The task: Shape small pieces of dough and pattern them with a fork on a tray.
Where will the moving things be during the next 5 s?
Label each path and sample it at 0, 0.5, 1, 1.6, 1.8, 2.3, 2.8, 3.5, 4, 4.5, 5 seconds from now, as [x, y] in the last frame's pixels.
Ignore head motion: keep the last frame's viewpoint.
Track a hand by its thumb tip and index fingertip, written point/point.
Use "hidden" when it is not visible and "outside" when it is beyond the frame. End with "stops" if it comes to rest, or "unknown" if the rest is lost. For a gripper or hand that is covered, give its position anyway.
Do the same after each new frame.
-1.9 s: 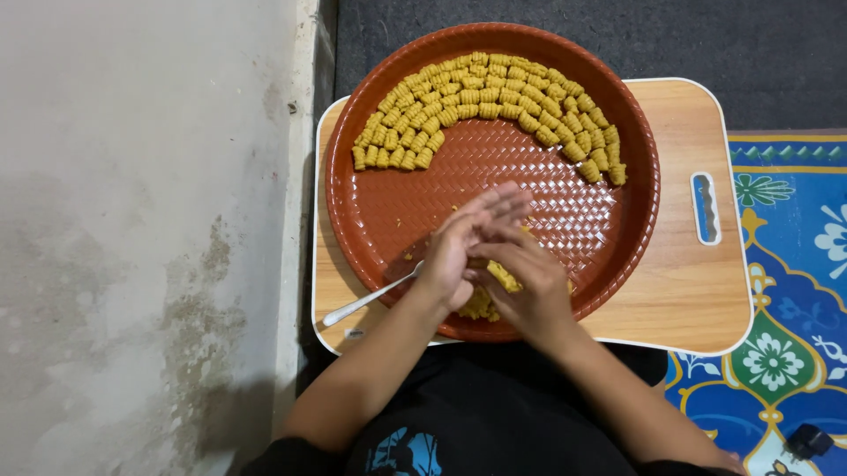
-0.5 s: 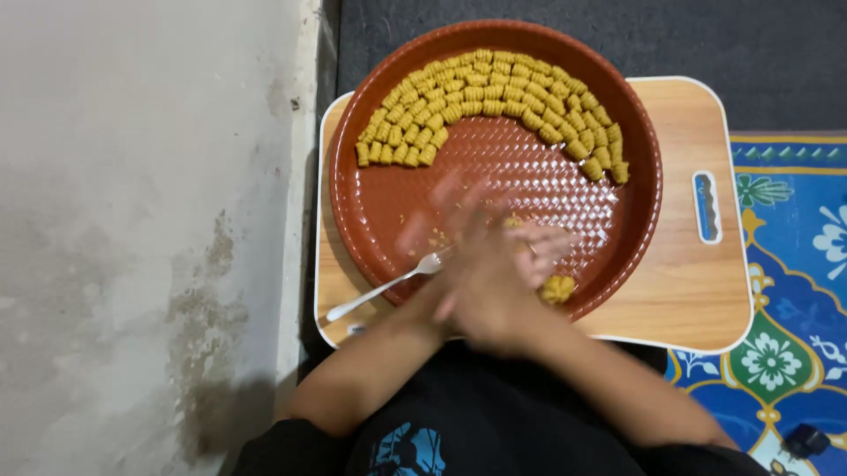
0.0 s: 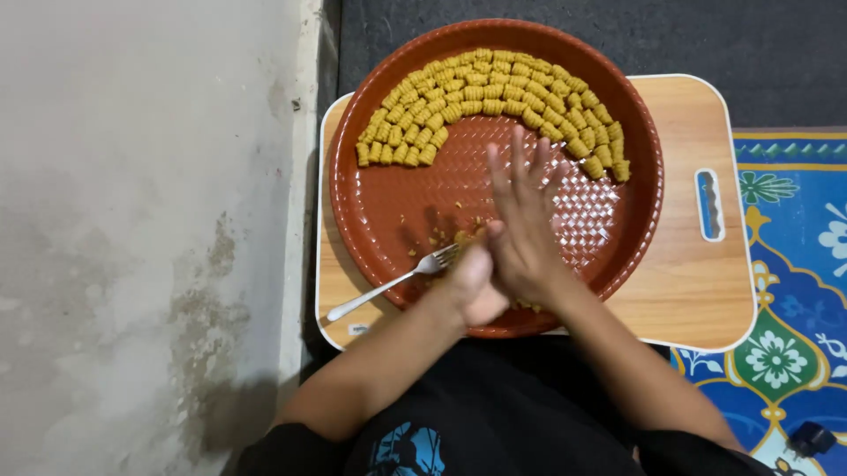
metal fork: [393, 283] [393, 283] [393, 283] [386, 282] [382, 278] [428, 275] [432, 270] [439, 262] [446, 266] stops
small yellow dough piece: hidden hidden [504, 224] [520, 225] [522, 227] [494, 250] [494, 243] [499, 232] [508, 222] stops
left hand: [490, 214]/[530, 210] [469, 202]/[521, 198] [524, 200]/[491, 147] [404, 278]/[398, 285] [400, 273]/[393, 279] [455, 266]/[446, 278] [463, 259]/[456, 266] [460, 257]/[462, 261] [470, 255]/[465, 256] stops
right hand: [496, 222]/[508, 164] [457, 260]/[448, 207] [525, 187]/[483, 172] [527, 223]/[516, 215] [516, 238]/[514, 217] [505, 260]/[491, 241] [502, 252]/[491, 231] [504, 240]/[493, 217] [492, 226]/[493, 209] [492, 225]/[489, 211] [498, 215]/[488, 210]

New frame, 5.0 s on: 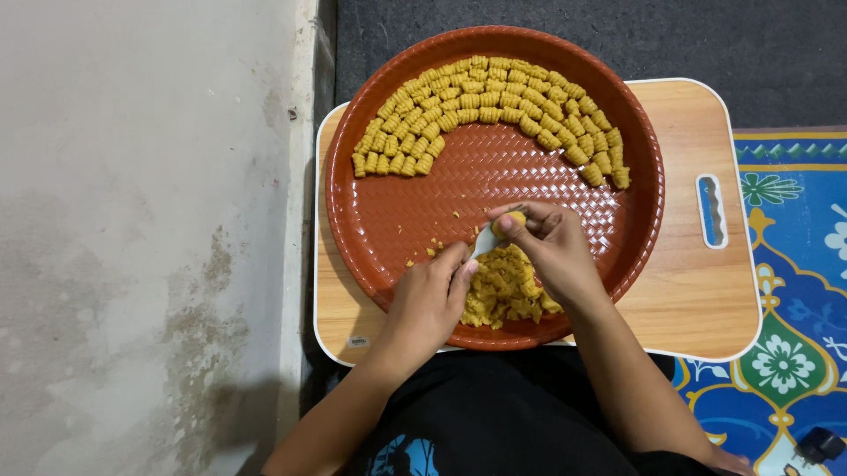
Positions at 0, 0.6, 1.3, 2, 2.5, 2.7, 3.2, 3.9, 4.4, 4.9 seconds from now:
metal fork: [450, 274] [447, 275] [437, 267] [436, 269] [435, 269] [435, 268] [432, 266] [390, 295] [388, 289] [395, 291]
small yellow dough piece: [511, 222] [501, 227] [495, 226] [480, 193] [476, 197] [476, 191] [481, 194] [457, 137] [451, 133] [451, 133]
left hand: [475, 262]/[468, 266] [471, 264]/[463, 273] [463, 264]/[450, 278] [457, 260]/[461, 270] [455, 259]/[460, 267] [454, 261]/[459, 269] [448, 265]/[455, 274] [407, 295]/[408, 294] [411, 290]/[417, 288] [399, 293]/[412, 287]
right hand: [499, 222]/[489, 216] [506, 214]/[487, 221] [493, 254]/[482, 225] [486, 222]/[481, 205] [491, 215]/[485, 197] [487, 220]/[478, 195] [484, 215]/[486, 188] [463, 148]/[458, 133] [502, 308]/[478, 252] [504, 303]/[483, 274]

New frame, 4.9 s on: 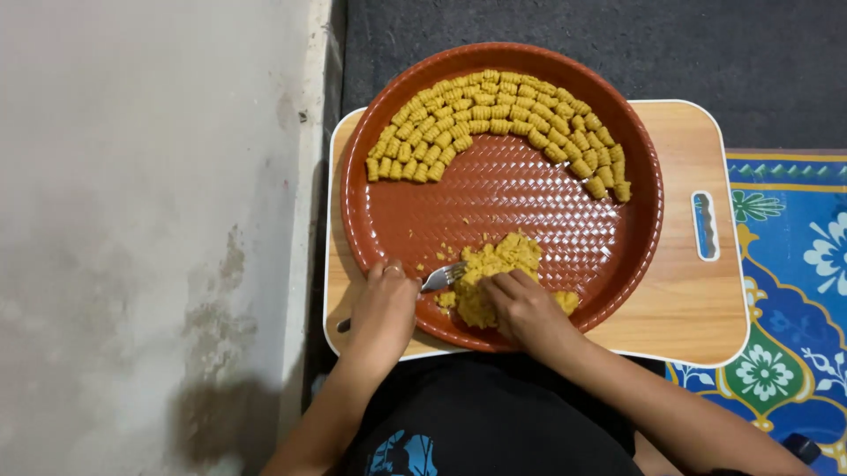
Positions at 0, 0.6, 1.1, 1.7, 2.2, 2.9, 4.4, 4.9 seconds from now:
small yellow dough piece: hidden [494, 270] [517, 279] [527, 269] [515, 280] [512, 280] [508, 277] [504, 276]
left hand: [403, 297]/[416, 291] [497, 267]/[488, 278] [514, 281]/[508, 287] [511, 316]/[484, 302] [516, 276]/[505, 290] [507, 297]/[486, 305] [505, 280]/[514, 291] [493, 278]/[501, 276]
right hand: [504, 310]/[485, 281] [508, 300]/[502, 250] [522, 279]/[510, 265] [536, 257]/[524, 252] [525, 287]/[510, 259] [527, 275]/[521, 261] [514, 282]/[512, 266] [518, 277]/[515, 268]

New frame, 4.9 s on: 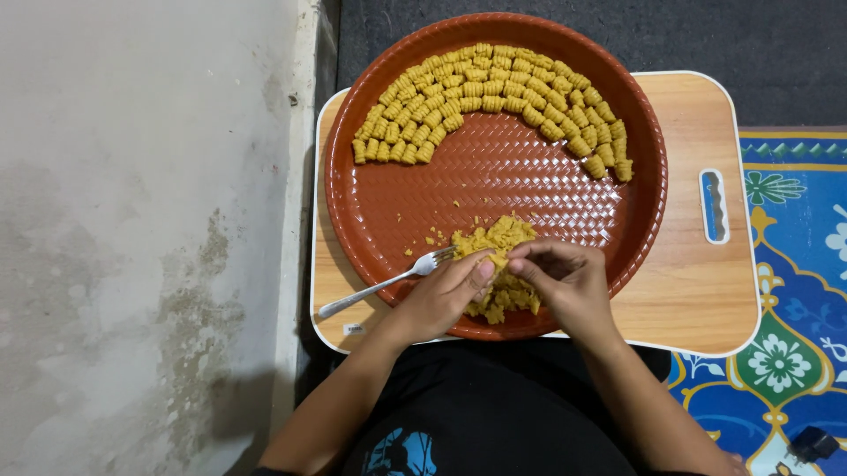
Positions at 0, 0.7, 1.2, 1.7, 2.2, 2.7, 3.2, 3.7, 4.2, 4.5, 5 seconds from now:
metal fork: [388, 282] [388, 282] [388, 282] [388, 282] [388, 282] [388, 282] [388, 282] [388, 282] [390, 280] [385, 275] [420, 271]
small yellow dough piece: [499, 260] [494, 259] [461, 259] hidden hidden hidden hidden [509, 239] [530, 218] [532, 223] [490, 248]
left hand: [486, 262]/[497, 261] [500, 268]/[504, 275] [481, 202]/[507, 174] [472, 215]/[524, 172] [486, 235]/[548, 195] [436, 305]/[489, 192] [472, 218]/[529, 193] [472, 193]/[484, 164] [418, 264]/[403, 257] [416, 267]/[403, 275] [443, 258]/[429, 269]
right hand: [513, 262]/[510, 253] [503, 268]/[502, 258] [471, 272]/[470, 255] [438, 335]/[417, 224] [474, 237]/[475, 158] [429, 308]/[431, 233] [426, 351]/[407, 252] [535, 198]/[520, 157] [535, 215]/[522, 205] [525, 227]/[521, 217] [493, 274]/[480, 247]

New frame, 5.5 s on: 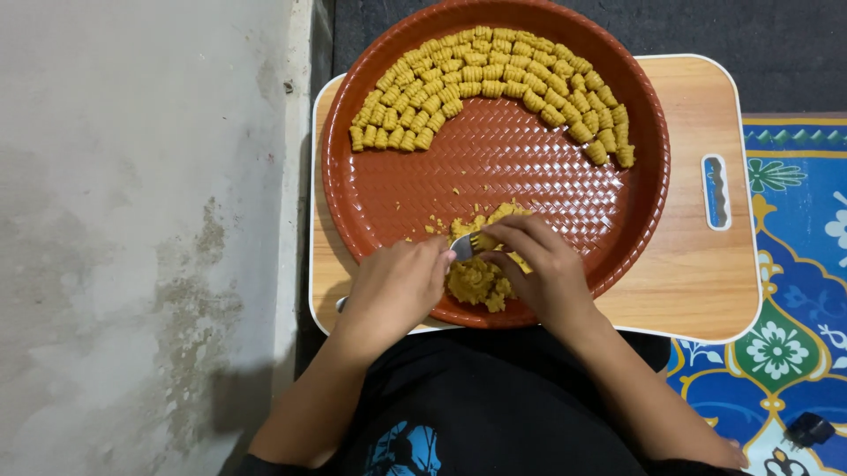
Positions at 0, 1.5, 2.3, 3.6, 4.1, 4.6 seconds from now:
metal fork: [423, 267] [449, 261] [452, 263] [444, 260] [453, 262] [453, 262]
small yellow dough piece: [486, 241] [501, 226] [506, 225] [502, 225] [516, 213] [509, 219]
left hand: [450, 252]/[437, 264] [471, 247]/[465, 247] [472, 249]/[465, 256] [466, 249]/[457, 256] [475, 247]/[468, 247] [475, 248]/[468, 251]
right hand: [486, 255]/[488, 229] [480, 233]/[491, 198] [495, 221]/[488, 212] [505, 235]/[497, 206] [493, 215]/[490, 203] [505, 204]/[486, 206]

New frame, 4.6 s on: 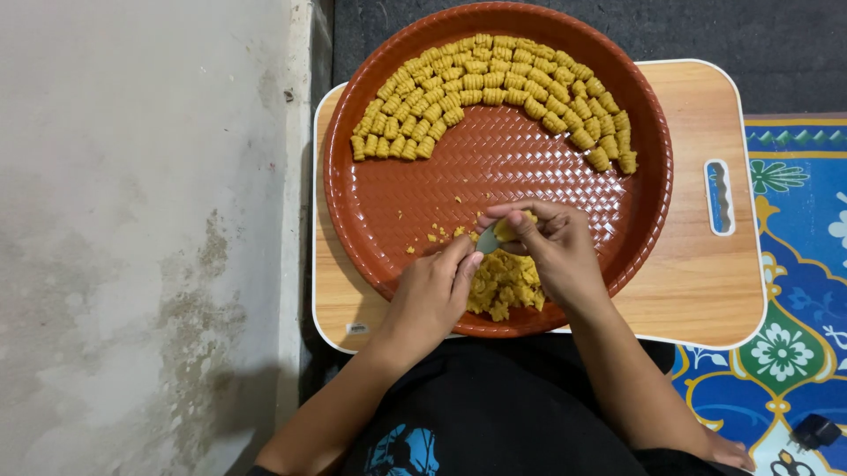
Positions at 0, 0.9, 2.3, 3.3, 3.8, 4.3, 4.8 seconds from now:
metal fork: [457, 271] [454, 285] [455, 282] [455, 280] [456, 280] [454, 282] [407, 280]
small yellow dough piece: [512, 226] [499, 230] [498, 215] [496, 210] [490, 215] [484, 220] [501, 122]
left hand: [478, 255]/[471, 258] [471, 265]/[472, 288] [470, 254]/[473, 277] [470, 253]/[473, 275] [472, 255]/[476, 276] [468, 259]/[472, 280] [428, 262]/[428, 274]
right hand: [508, 211]/[489, 213] [487, 234]/[471, 213] [510, 234]/[493, 217] [493, 222]/[495, 204] [486, 242]/[487, 217] [485, 232]/[487, 201] [499, 138]/[498, 120]

